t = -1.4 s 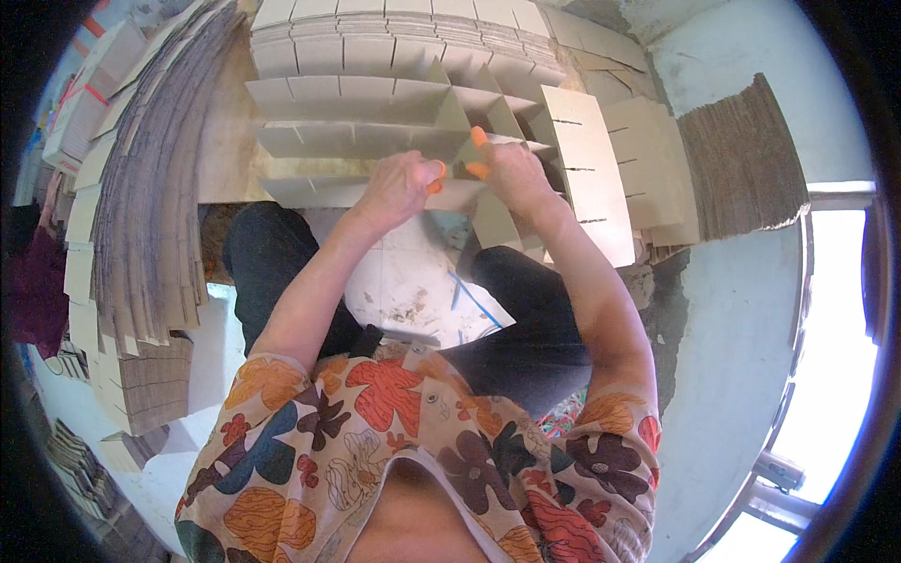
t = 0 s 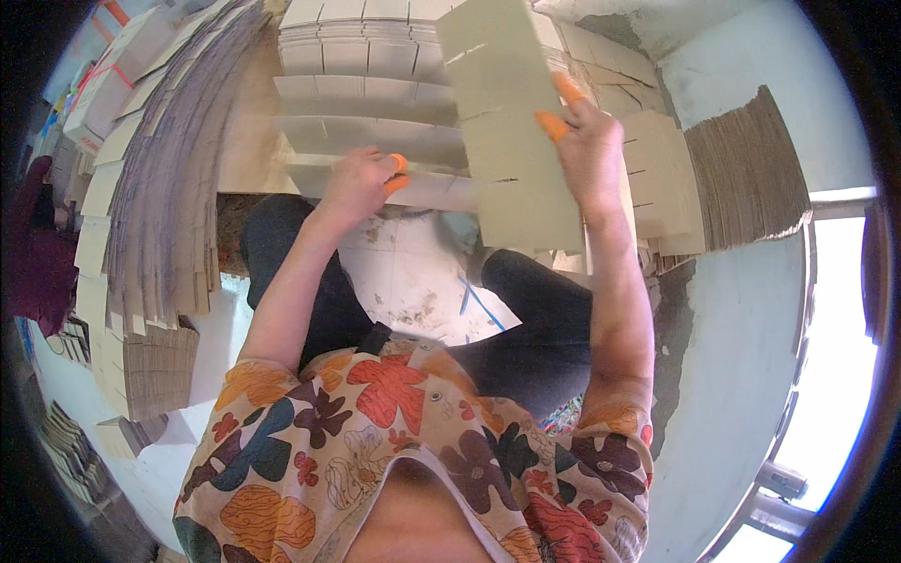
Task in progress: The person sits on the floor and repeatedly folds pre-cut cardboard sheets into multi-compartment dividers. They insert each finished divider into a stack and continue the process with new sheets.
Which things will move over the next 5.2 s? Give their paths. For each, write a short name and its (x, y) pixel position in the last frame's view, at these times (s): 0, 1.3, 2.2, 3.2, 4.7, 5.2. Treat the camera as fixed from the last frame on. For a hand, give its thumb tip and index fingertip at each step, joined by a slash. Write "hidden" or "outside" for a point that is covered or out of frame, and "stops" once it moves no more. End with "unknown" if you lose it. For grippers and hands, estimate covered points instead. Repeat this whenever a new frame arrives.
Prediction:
short slotted cardboard sheet: (510, 127) (441, 134) (447, 151) stops
short slotted cardboard sheet: hidden (594, 173) (598, 186) (546, 123) (372, 116) (383, 125)
left hand: (404, 182)/(397, 169) (407, 175)/(403, 171) (405, 177)/(404, 168) (359, 177)/(355, 158) stops
right hand: (548, 116)/(560, 79) (467, 134)/(476, 115) (618, 185)/(647, 174) (597, 121)/(612, 92) (410, 176)/(409, 168) (411, 169)/(409, 160)

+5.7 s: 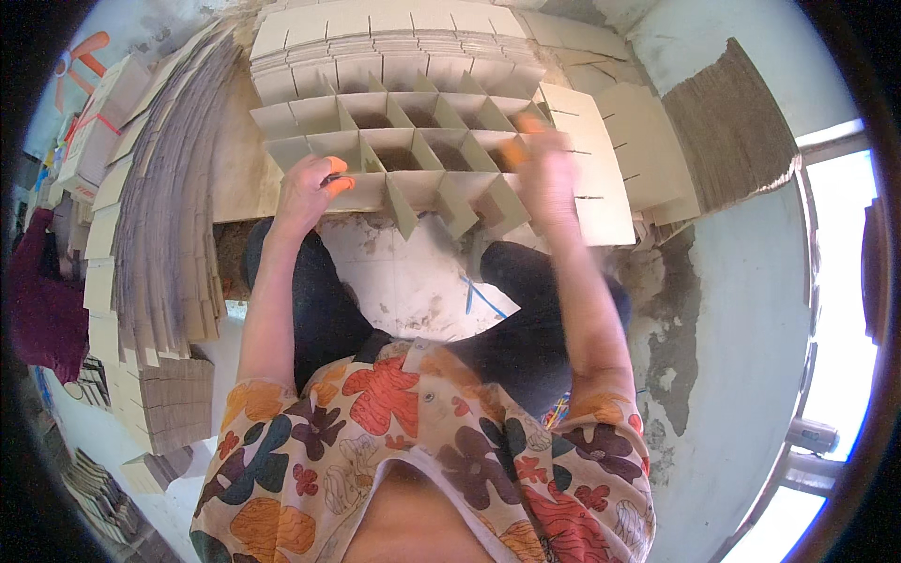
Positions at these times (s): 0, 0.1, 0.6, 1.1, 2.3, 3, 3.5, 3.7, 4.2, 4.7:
assembled cardboard divider grid: (408, 152) (409, 151) (412, 152) (395, 150) (375, 146) (376, 138) (374, 139) (369, 150) (420, 140) (485, 138)
short slotted cardboard sheet: (590, 163) (580, 160) (601, 149) (578, 126) (324, 135) (323, 145) (326, 161) (316, 160) hidden hidden
short slotted cardboard sheet: hidden hidden hidden (510, 133) (510, 133) (510, 133) (510, 133) (510, 133) (534, 130) (646, 127)
left hand: (346, 183)/(339, 171) (346, 185)/(335, 170) (338, 186)/(334, 178) (339, 184)/(325, 165) (313, 187)/(308, 180) (316, 184)/(310, 175) (320, 190)/(314, 169) (338, 189)/(338, 142) (365, 161)/(382, 93) (377, 133)/(387, 93)
right hand: (511, 152)/(523, 129) (596, 163)/(629, 152) (628, 163)/(631, 170) (619, 133)/(616, 132) (338, 124)/(338, 115) (327, 139)/(330, 132) (339, 146)/(345, 137) (429, 112)/(440, 85) (558, 153)/(587, 130) (661, 147)/(672, 158)

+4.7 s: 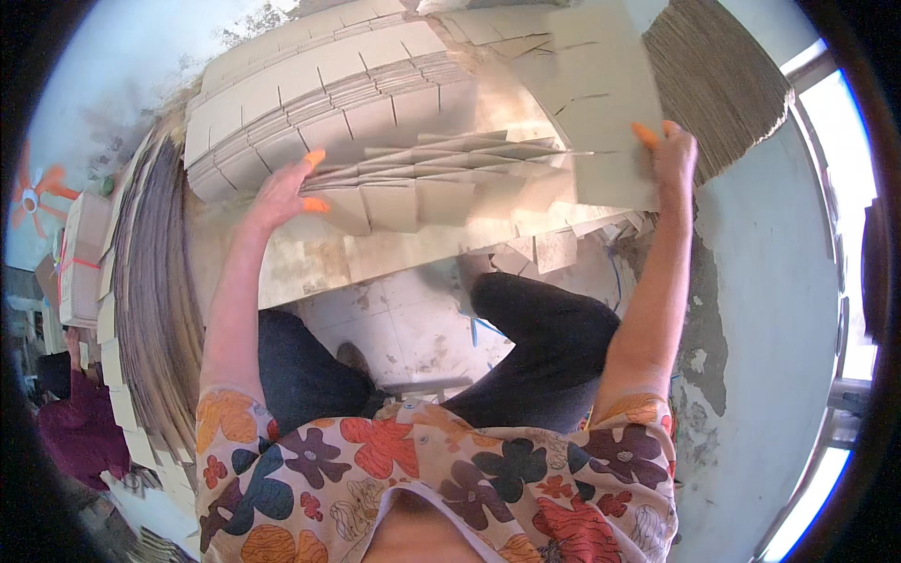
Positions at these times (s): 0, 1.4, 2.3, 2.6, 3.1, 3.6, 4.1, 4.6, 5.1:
assembled cardboard divider grid: (434, 176) (107, 325) hidden hidden hidden hidden hidden hidden hidden
short slotted cardboard sheet: (608, 110) (530, 111) (476, 57) (482, 64) (478, 68) (470, 72) (457, 76) stops
long slotted cardboard strip: hidden hidden (315, 148) (324, 150) (325, 149) (333, 166) (346, 193) (384, 194) (387, 196)
left hand: (322, 207)/(319, 162) (137, 295)/(126, 296) (381, 123)/(365, 108) (409, 110)/(405, 90) (409, 117)/(414, 116) (419, 135)/(424, 131) (454, 163)/(451, 158) (418, 103)/(410, 88) (413, 106)/(413, 101)
right hand: (632, 128)/(650, 135) (584, 127)/(584, 111) (510, 124)/(535, 75) (508, 120)/(533, 77) (504, 120)/(528, 74) (503, 130)/(521, 83) (493, 147)/(503, 102) (499, 155)/(501, 104) (501, 156)/(503, 98)

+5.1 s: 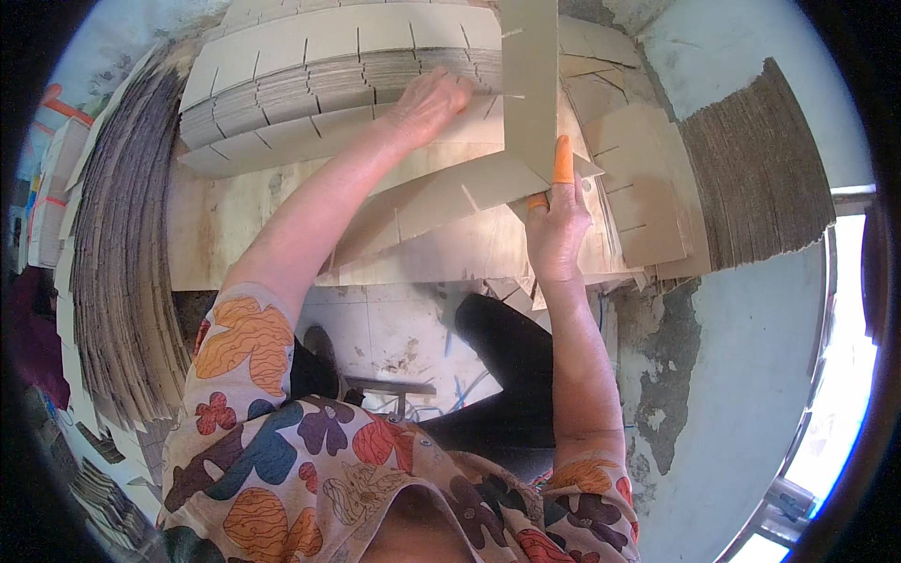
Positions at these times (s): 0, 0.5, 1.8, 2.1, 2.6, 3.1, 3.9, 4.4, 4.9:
short slotted cardboard sheet: (531, 99) (531, 98) (535, 100) (536, 108) (541, 124) (542, 124) (538, 154) (528, 201) (531, 192)
long slotted cardboard strip: (404, 211) (404, 213) (410, 232) (410, 237) (408, 261) (414, 256) (416, 262) (427, 314) (400, 289)
long slotted cardboard strip: (335, 134) (337, 131) (338, 137) (349, 144) (405, 189) (410, 183) (414, 191) (398, 212) (373, 203)
long slotted cardboard strip: hidden hidden hidden hidden (330, 120) (340, 120) (359, 121) (351, 165) (355, 168)
left hand: (453, 102)/(455, 97) (458, 96)/(460, 92) (461, 100)/(464, 94) (478, 108)/(479, 106) (462, 99)/(447, 68) (452, 85)/(454, 79) (478, 91)/(481, 80) (468, 149)/(459, 135) (377, 310)/(374, 282)
right hand: (540, 194)/(566, 135) (546, 196)/(567, 136) (551, 203)/(576, 143) (541, 206)/(569, 148) (542, 229)/(573, 174) (544, 232)/(570, 173) (549, 241)/(563, 184) (573, 247)/(563, 212) (572, 227)/(560, 209)

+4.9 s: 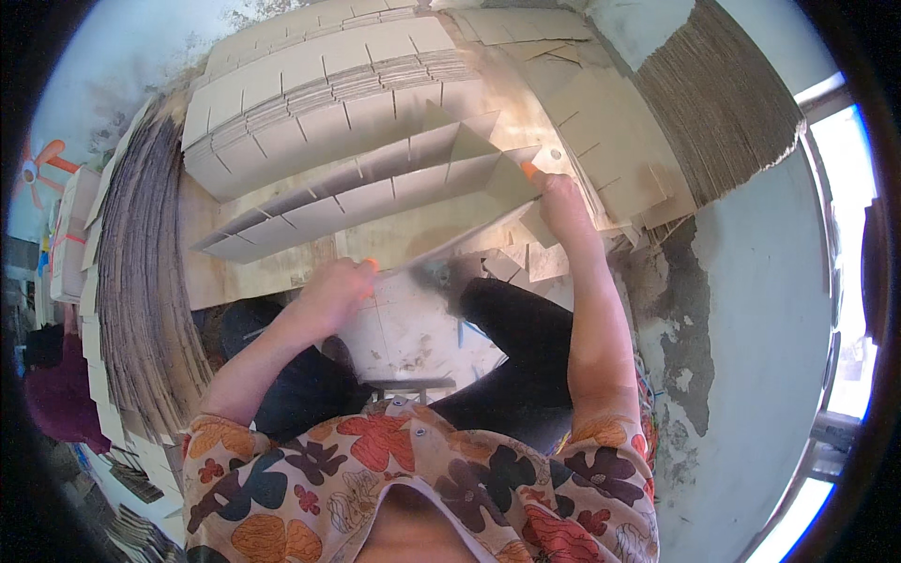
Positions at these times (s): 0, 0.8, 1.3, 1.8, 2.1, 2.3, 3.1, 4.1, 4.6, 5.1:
short slotted cardboard sheet: (496, 162) (509, 177) stops
long slotted cardboard strip: (394, 269) (428, 239) (427, 241) (427, 239) (425, 240) (425, 238) (404, 247) (362, 266) stops
long slotted cardboard strip: (345, 176) (350, 173) (350, 173) (350, 173) (350, 173) (350, 173) (350, 173) (350, 173) (350, 173) (327, 180)
short slotted cardboard sheet: (619, 141) (627, 140) (619, 138) (607, 136) (603, 135) (605, 134) (617, 129) (495, 145) (488, 147) (475, 162)
short slotted cardboard sheet: hidden hidden hidden hidden hidden hidden (562, 121) (508, 151) stops
left hand: (375, 289)/(369, 263) (364, 255)/(354, 221) (364, 256)/(354, 227) (366, 259)/(353, 234) (364, 257)/(352, 233) (364, 258)/(352, 235) (366, 254)/(353, 232) (441, 240)/(432, 219) (440, 235)/(437, 224) (411, 179)/(402, 162)
right hand: (546, 189)/(531, 176) (640, 185)/(655, 166) (634, 183)/(651, 165) (638, 179)/(645, 158) (639, 179)/(645, 161) (634, 181)/(641, 166) (657, 158)/(661, 158) (568, 165)/(574, 140) (550, 169)/(553, 139) (534, 186)/(537, 156)

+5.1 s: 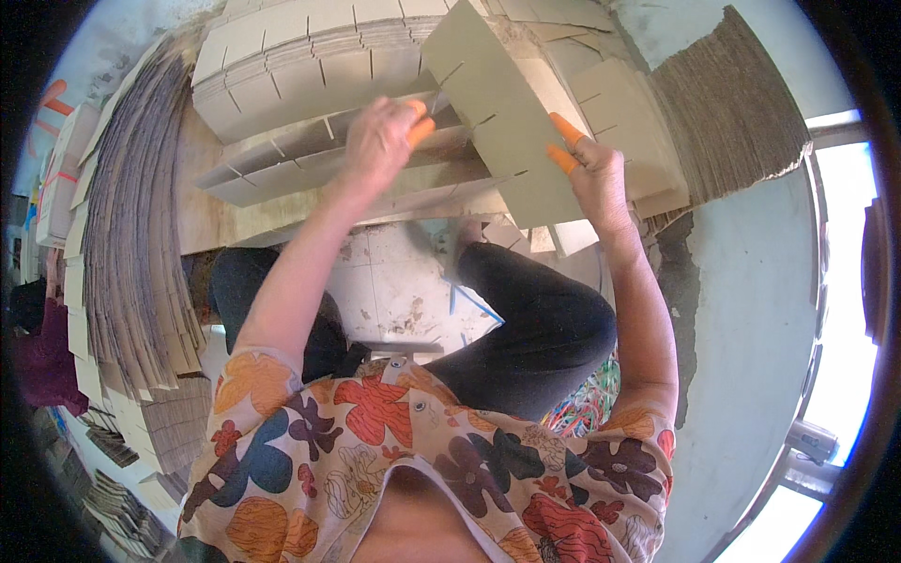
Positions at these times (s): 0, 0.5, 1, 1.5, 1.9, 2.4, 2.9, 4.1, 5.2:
long slotted cardboard strip: (387, 217) (387, 217) (387, 217) (387, 217) (387, 217) (387, 217) (372, 212) (360, 214) (370, 212)
short slotted cardboard sheet: (503, 120) (494, 124) (473, 131) (469, 146) (476, 151) stops
short slotted cardboard sheet: (556, 113) (556, 113) (556, 113) (556, 113) (548, 148) (570, 146) (470, 114) (431, 129) (427, 160)
short slotted cardboard sheet: hidden hidden hidden hidden hidden (521, 145) (521, 145) (521, 145) (558, 151)
left hand: (428, 132)/(421, 114) (386, 98)/(381, 98) (391, 94)/(386, 91) (394, 101)/(386, 93) (355, 113)/(346, 93) (336, 164)/(329, 149) (396, 211)/(382, 196) (401, 193)/(394, 188) (387, 195)/(370, 177)
right hand: (552, 153)/(557, 124) (543, 163)/(544, 135) (514, 160)/(508, 145) (511, 164)/(508, 161) (590, 164)/(606, 147) (616, 156)/(614, 159) (535, 128)/(543, 96) (476, 128)/(467, 96) (585, 166)/(620, 150)

